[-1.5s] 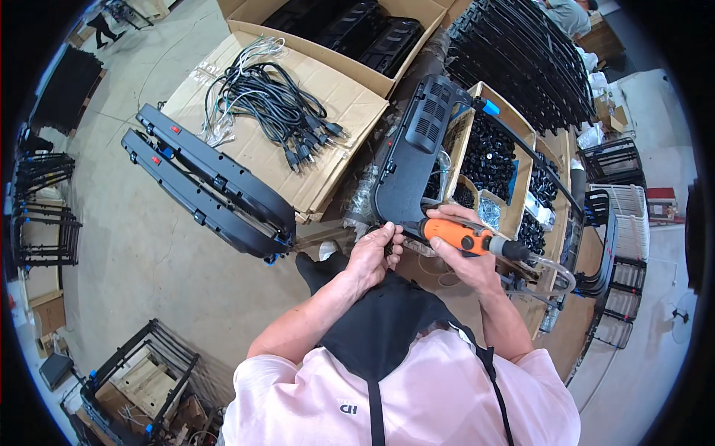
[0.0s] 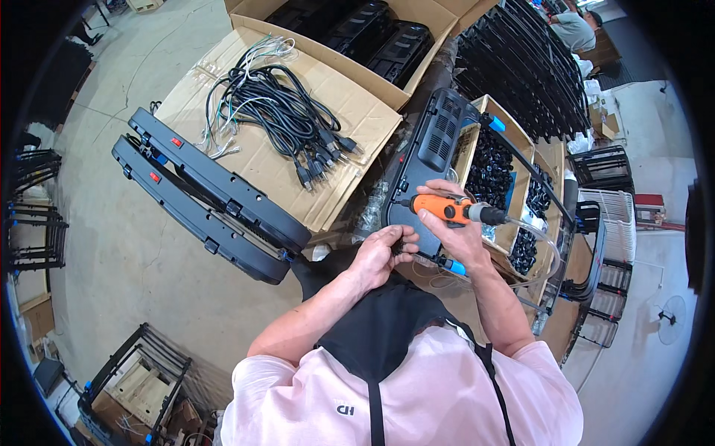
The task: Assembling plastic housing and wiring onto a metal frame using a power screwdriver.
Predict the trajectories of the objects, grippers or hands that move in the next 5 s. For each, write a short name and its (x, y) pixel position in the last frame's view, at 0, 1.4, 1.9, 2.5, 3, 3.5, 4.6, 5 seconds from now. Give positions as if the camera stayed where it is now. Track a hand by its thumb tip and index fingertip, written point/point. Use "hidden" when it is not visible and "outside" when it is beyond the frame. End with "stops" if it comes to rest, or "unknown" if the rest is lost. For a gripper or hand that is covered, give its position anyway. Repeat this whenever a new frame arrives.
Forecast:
orange power screwdriver: (446, 209) (463, 262) (487, 262) (538, 192) (529, 113) (515, 107) (510, 105) (526, 108)
handful of small black screws: (398, 245) (378, 268) (404, 251) (464, 193) (471, 181) (468, 163) (469, 147) (467, 130)
left hand: (396, 226)/(410, 229) (382, 246)/(393, 251) (408, 226)/(418, 231) (462, 170)/(473, 177) (472, 165)/(478, 170) (470, 148)/(474, 151) (467, 126)/(473, 133) (460, 111)/(468, 114)
right hand: (423, 214)/(429, 186) (442, 266)/(453, 238) (468, 262)/(482, 234) (525, 190)/(529, 170) (517, 111)/(519, 100) (503, 109)/(505, 98) (497, 108)/(498, 97) (514, 107)/(514, 94)

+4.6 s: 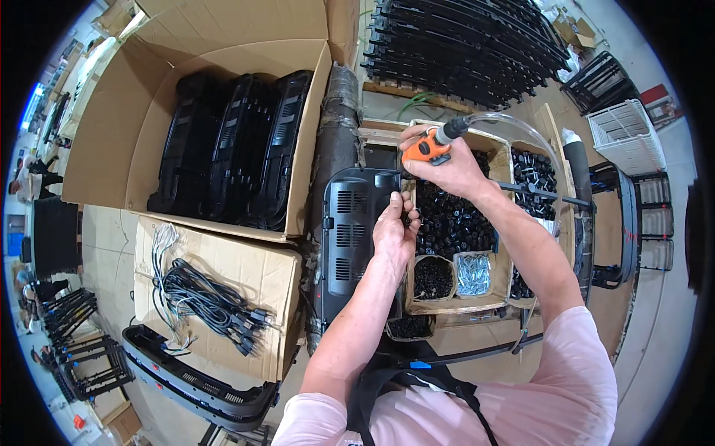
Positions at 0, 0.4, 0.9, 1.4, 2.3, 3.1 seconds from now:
orange power screwdriver: (429, 146) (443, 159) (422, 149) (392, 142) (403, 184) (347, 176)
handful of small black screws: (406, 220) (394, 201) (394, 200) (402, 242) (363, 225) (373, 252)
left hand: (393, 193)/(407, 195) (376, 181)/(387, 179) (380, 181)/(393, 178) (395, 210)/(403, 213) (341, 207)/(354, 202) (356, 236)/(370, 231)
right hand: (410, 167)/(408, 144) (419, 175)/(417, 142) (399, 165)/(398, 132) (374, 163)/(371, 140) (380, 206)/(372, 165) (332, 199)/(328, 168)

